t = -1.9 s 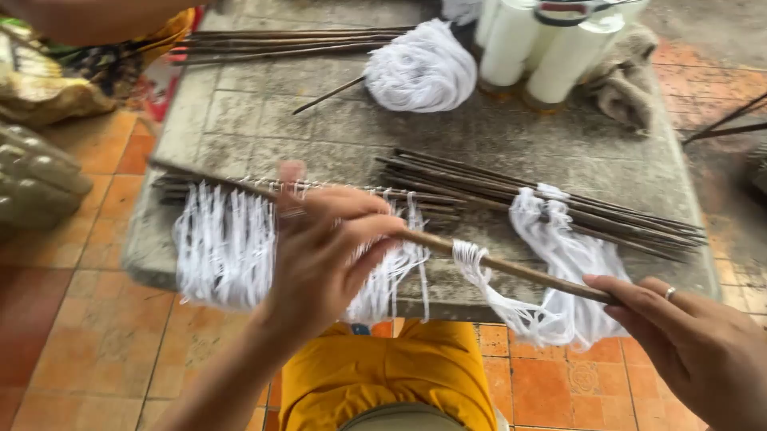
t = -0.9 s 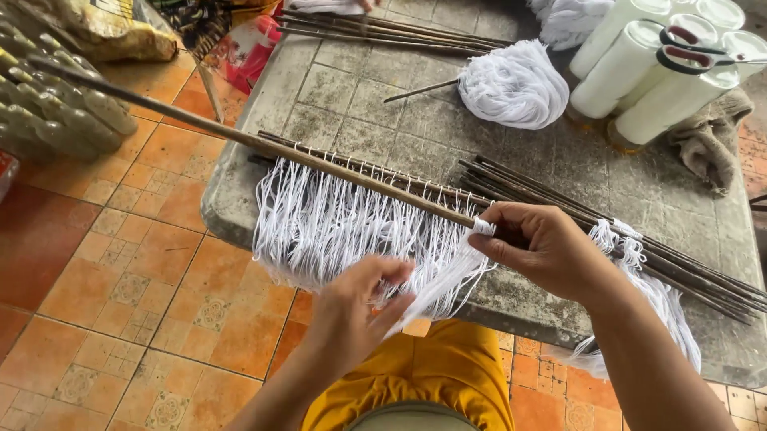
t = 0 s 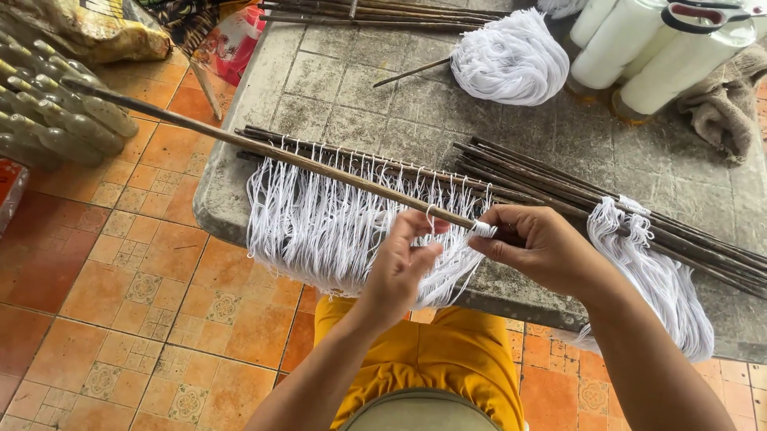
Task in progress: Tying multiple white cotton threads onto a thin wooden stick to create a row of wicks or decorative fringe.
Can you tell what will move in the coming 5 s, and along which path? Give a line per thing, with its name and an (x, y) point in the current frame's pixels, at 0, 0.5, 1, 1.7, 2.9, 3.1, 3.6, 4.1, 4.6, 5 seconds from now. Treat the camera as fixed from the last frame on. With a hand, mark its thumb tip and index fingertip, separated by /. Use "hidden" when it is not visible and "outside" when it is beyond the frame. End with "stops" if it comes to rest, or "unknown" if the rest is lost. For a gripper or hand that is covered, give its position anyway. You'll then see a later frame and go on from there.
thin wooden stick: (300, 162) (339, 179) (342, 175) (335, 205) (431, 218) (432, 215) (425, 151) (280, 162) (279, 143) (286, 168)
bunch of white cotton threads: (455, 266) (461, 273) (460, 270) (453, 277) (504, 316) (517, 315) (516, 294) (445, 289) (438, 275) (445, 276)
left hand: (439, 241)/(441, 229) (415, 234)/(431, 245) (408, 245)/(409, 226) (398, 241)/(416, 243) (233, 201)/(261, 219) (236, 206)/(250, 181) (280, 337)/(275, 354) (452, 276)/(454, 249) (420, 254)/(430, 252) (394, 237)/(404, 236)
right hand: (474, 247)/(474, 250) (498, 250)/(493, 248) (481, 246)/(491, 249) (474, 266)/(479, 264) (562, 288)/(556, 281) (561, 287)/(558, 283) (551, 252)/(548, 246) (453, 255)/(457, 261) (455, 245)/(454, 236) (454, 253)/(454, 248)

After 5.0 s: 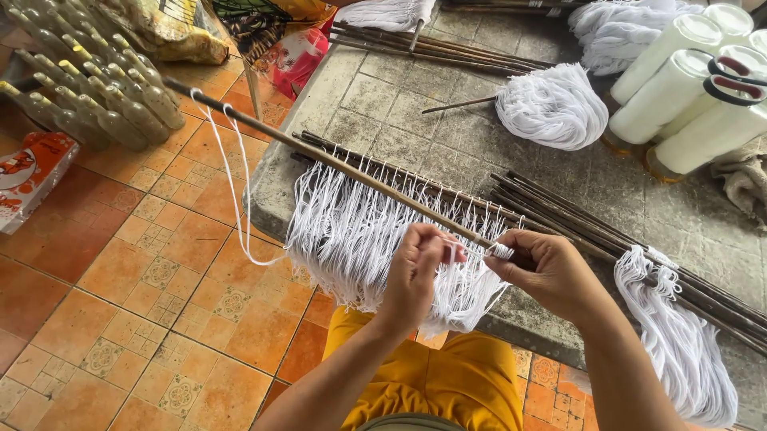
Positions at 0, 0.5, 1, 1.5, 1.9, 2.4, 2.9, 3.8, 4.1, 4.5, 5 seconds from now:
thin wooden stick: (348, 170) (355, 171) (383, 153) (364, 170) (364, 191) (409, 213) (432, 221) (389, 158) (359, 165) (364, 166) (391, 191)
bunch of white cotton threads: (482, 290) (484, 291) (501, 293) (496, 291) (481, 298) (487, 316) (492, 322) (502, 295) (482, 308) (472, 292) (481, 303)
left hand: (439, 245)/(448, 246) (470, 273)/(473, 247) (410, 385)/(412, 366) (501, 295)/(485, 267) (463, 263)/(478, 237) (329, 203)/(333, 171) (282, 194)/(306, 194) (393, 429)/(383, 419) (498, 290)/(492, 261) (464, 265)/(464, 264) (298, 176)/(302, 175)
right hand: (492, 270)/(492, 266) (499, 270)/(496, 267) (542, 267)/(542, 260) (510, 273)/(515, 281) (493, 280)/(505, 281) (531, 295)/(536, 290) (541, 297)/(549, 298) (525, 269)/(521, 269) (508, 274)/(511, 276) (497, 268)/(503, 270) (516, 279)/(514, 278)

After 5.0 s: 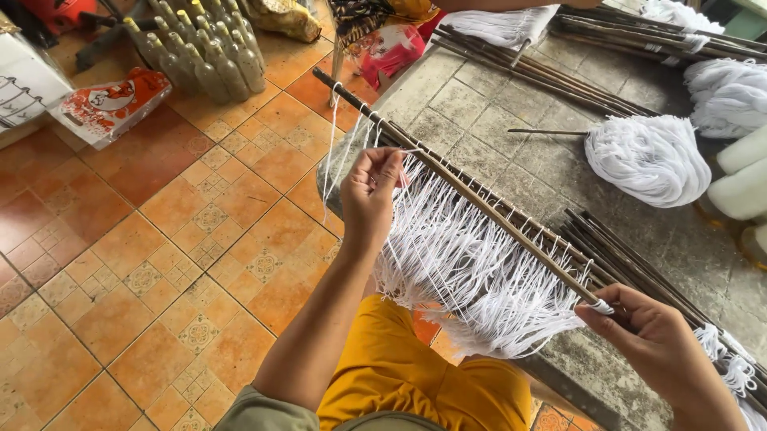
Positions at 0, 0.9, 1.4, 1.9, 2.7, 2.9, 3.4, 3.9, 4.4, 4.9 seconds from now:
thin wooden stick: (471, 198) (448, 169) (464, 199) (463, 176) (461, 200) (465, 185) (492, 165) (463, 178) (486, 206) (505, 208)
bunch of white cotton threads: (545, 330) (547, 321) (552, 330) (553, 323) (538, 329) (538, 326) (550, 325) (522, 318) (467, 266) (465, 259)
left hand: (399, 159)/(401, 159) (547, 305)/(547, 301) (411, 180)/(416, 182) (560, 327)/(564, 299) (422, 202)/(432, 202) (453, 240)/(456, 239) (459, 264)/(461, 279) (474, 311)/(468, 309) (477, 232)/(480, 225) (447, 207)/(452, 209)
right hand: (582, 318)/(578, 317) (569, 313)/(571, 307) (584, 332)/(582, 329) (573, 319)/(571, 318) (572, 326)/(571, 316) (574, 318)/(574, 315) (595, 308)/(595, 310) (576, 313)/(571, 309) (612, 347)/(614, 356) (628, 348)/(627, 353)

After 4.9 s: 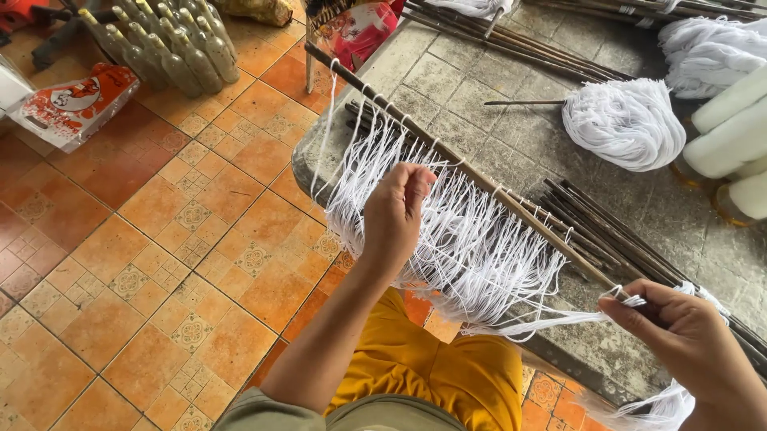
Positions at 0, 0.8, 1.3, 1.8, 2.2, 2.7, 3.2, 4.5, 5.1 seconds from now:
thin wooden stick: (482, 180) (483, 188) (480, 184) (478, 182) (473, 183) (475, 185) (466, 184) (409, 161) (421, 171)
bunch of white cotton threads: (443, 233) (428, 225) (431, 223) (430, 222) (422, 221) (414, 222) (413, 221) (381, 198) (378, 209)
left hand: (421, 181)/(426, 183) (415, 174)/(398, 134) (436, 197)/(433, 160) (450, 210)/(446, 168) (401, 178)/(374, 134) (334, 141)/(320, 120) (315, 131)/(282, 97) (495, 269)/(496, 254) (416, 203)/(430, 201)
right hand: (606, 309)/(606, 314) (604, 308)/(604, 311) (600, 304)/(602, 306) (600, 303)/(603, 309) (598, 304)/(606, 313) (603, 308)/(608, 315) (591, 307)/(587, 310) (534, 283)/(539, 287) (539, 285)/(540, 285)

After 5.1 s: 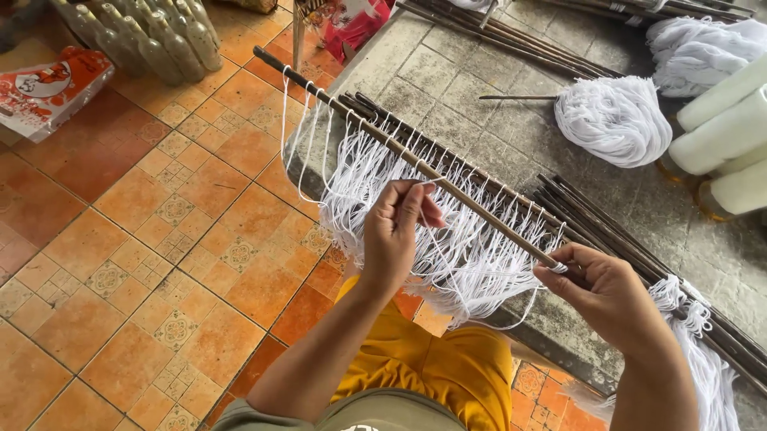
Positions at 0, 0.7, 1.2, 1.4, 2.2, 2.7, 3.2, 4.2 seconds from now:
thin wooden stick: (419, 165) (410, 151) (419, 135) (406, 137) (423, 151) (414, 143) (416, 145) (419, 139)
bunch of white cotton threads: (378, 204) (382, 196) (388, 188) (382, 188) (393, 195) (389, 191) (394, 193) (404, 188)
left hand: (418, 198)/(432, 195) (489, 258)/(496, 251) (462, 237)/(462, 225) (523, 283)/(526, 272) (443, 214)/(434, 201) (511, 271)/(508, 270) (489, 262)/(495, 231) (514, 269)/(516, 273)
right hand: (538, 279)/(539, 279) (531, 273)/(530, 273) (535, 271)/(543, 269) (529, 270)/(531, 267) (531, 268)/(537, 273) (532, 273)/(531, 269) (529, 279)/(527, 267) (526, 274)/(524, 263)

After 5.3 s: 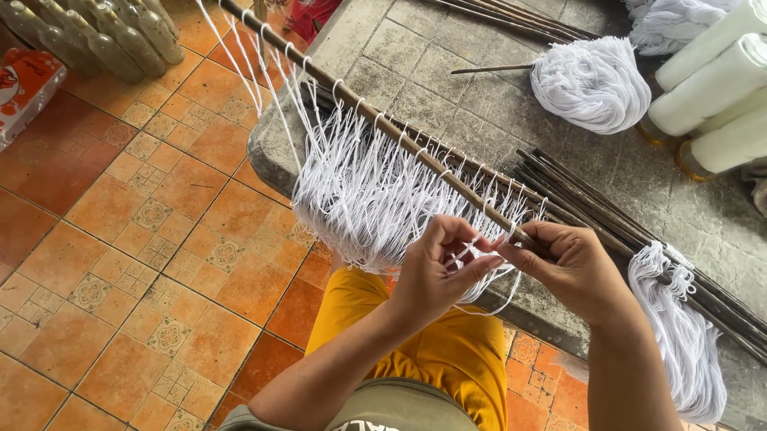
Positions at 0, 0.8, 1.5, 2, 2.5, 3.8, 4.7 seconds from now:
thin wooden stick: (383, 126) (366, 129) (369, 138) (367, 147) (431, 102) (390, 106) hidden
bunch of white cotton threads: (369, 180) (363, 182) (363, 191) (361, 197) (411, 188) (366, 210) (384, 206)
left hand: (496, 265)/(475, 253) (486, 257)/(490, 260) (466, 242)/(461, 250) (441, 227)/(457, 237) (451, 309)/(454, 324) (425, 302)/(411, 311) (363, 211)/(360, 214)
right hand: (501, 252)/(493, 249) (500, 258)/(506, 261) (503, 254)/(508, 259) (512, 253)/(520, 267) (660, 225)/(627, 247) (755, 262)/(709, 304) unknown

